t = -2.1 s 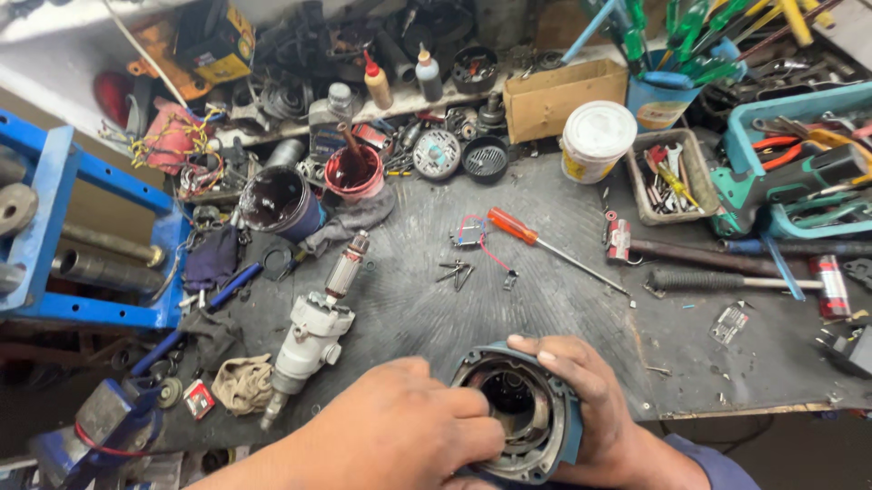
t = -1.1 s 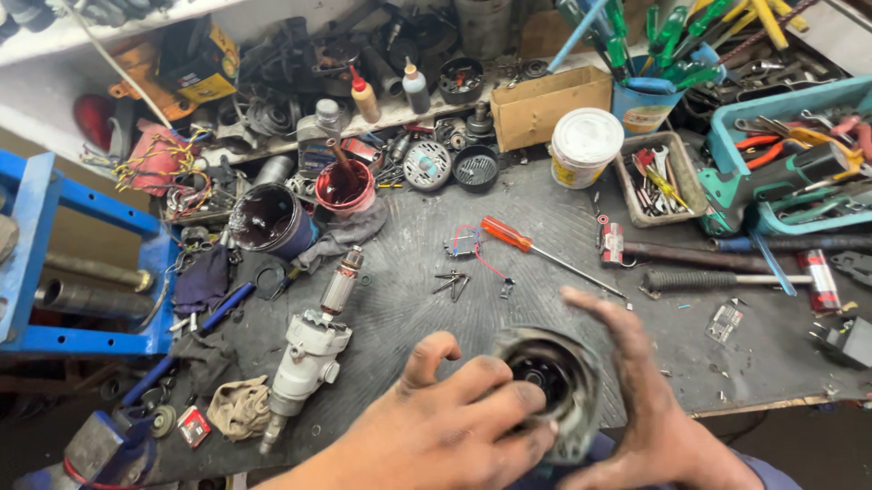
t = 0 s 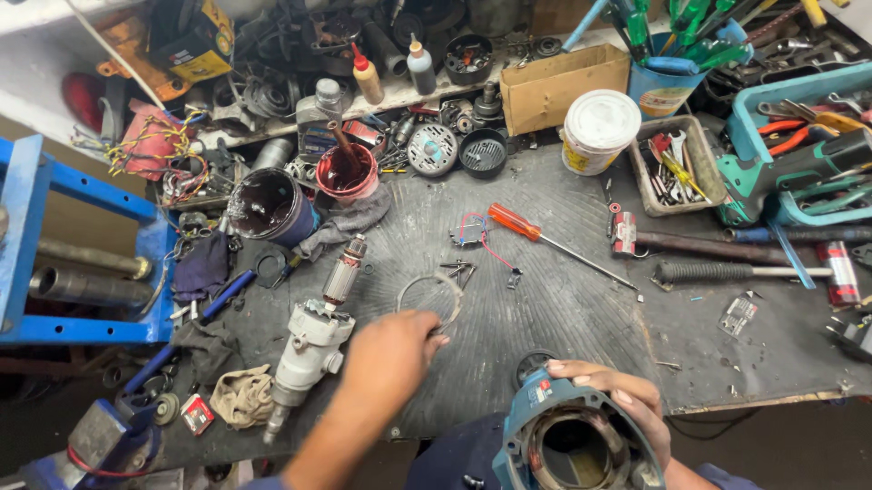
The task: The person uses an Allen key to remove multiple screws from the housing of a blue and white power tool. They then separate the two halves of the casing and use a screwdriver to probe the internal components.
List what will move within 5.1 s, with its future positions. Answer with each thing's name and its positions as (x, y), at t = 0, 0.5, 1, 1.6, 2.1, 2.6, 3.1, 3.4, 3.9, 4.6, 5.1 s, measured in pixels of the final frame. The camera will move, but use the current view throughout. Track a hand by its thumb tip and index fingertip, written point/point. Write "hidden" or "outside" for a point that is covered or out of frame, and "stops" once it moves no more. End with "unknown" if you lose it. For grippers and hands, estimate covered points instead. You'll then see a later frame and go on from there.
blue power tool motor housing: (572, 436) (572, 443) (570, 436) (474, 400) (485, 386) (515, 350) (506, 360) (501, 363) (497, 366) (515, 369) (490, 381)
orange-handled screwdriver: (552, 242) (552, 242) (552, 242) (552, 242) (551, 215) outside (444, 338) (408, 391) (373, 449) hidden hidden
left hand: (446, 343)/(430, 332) (465, 342)/(437, 281) (575, 486)/(529, 383) (528, 471)/(437, 329) (495, 416)/(431, 294) (479, 331)/(492, 278) (462, 344)/(503, 304) (480, 351)/(505, 306) (499, 358)/(513, 326) (496, 358)/(516, 322) (491, 434)/(491, 323)
right hand: (590, 431)/(612, 394) (612, 413)/(592, 387) (547, 442)/(523, 403) (524, 272)/(518, 265) (535, 209)/(526, 171) unknown

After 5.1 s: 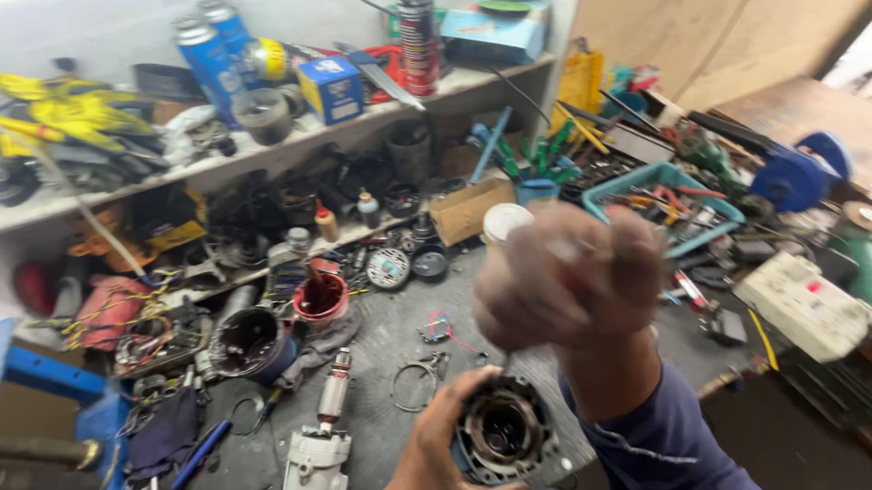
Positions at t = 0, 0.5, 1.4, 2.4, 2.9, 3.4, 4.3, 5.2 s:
blue power tool motor housing: (501, 429) (506, 427) (484, 426) (516, 457) (508, 458) (513, 446) (496, 436) (495, 433)
orange-handled screwdriver: (545, 290) (529, 321) (520, 355) (357, 440) (412, 414) (446, 371) (476, 326) (502, 304)
left hand: (517, 480)/(487, 377) (517, 483)/(490, 369) (495, 479)/(472, 380) (397, 428)/(362, 366) (444, 427)/(409, 353) (473, 388)/(442, 327) (493, 366)/(503, 352) (525, 340)/(515, 236)
right hand: (640, 197)/(568, 269) (563, 216)/(519, 232) (507, 335)/(451, 301) (471, 425)/(459, 388) outside/(481, 409) (520, 488)/(479, 404) (479, 397)/(492, 388) (484, 392)/(486, 384)

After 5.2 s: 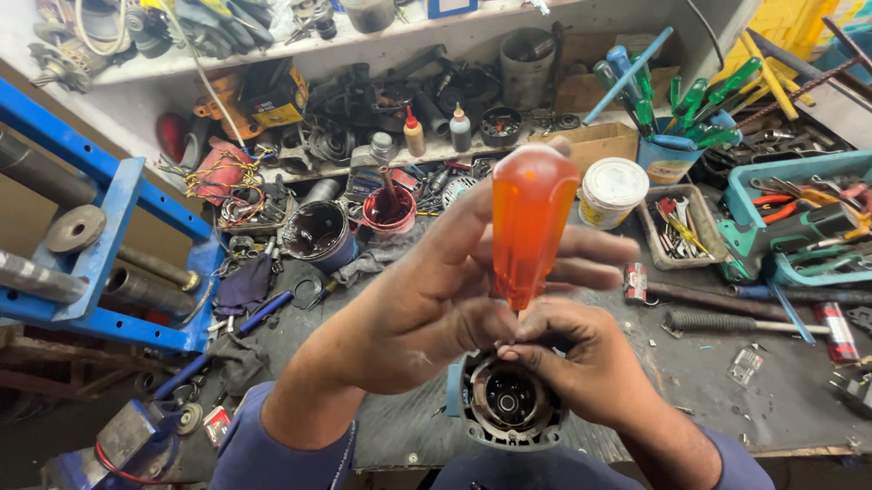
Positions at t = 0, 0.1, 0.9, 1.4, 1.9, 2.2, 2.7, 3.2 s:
orange-handled screwdriver: (519, 283) (522, 285) (489, 279) (474, 277) (483, 262) (516, 277) (501, 278) (500, 283)
left hand: (519, 341)/(568, 202) (523, 307)/(578, 214) (571, 280)/(481, 131) (541, 256)/(502, 153) (572, 238)/(515, 108) (594, 283)/(533, 125) (587, 251)/(538, 133) (555, 310)/(466, 123)
right hand: (511, 356)/(515, 349) (512, 354)/(508, 344) (508, 371)/(501, 345) (517, 397)/(493, 345) (532, 386)/(492, 342) (534, 393)/(496, 342) (536, 394)/(506, 342) (545, 397)/(515, 349)

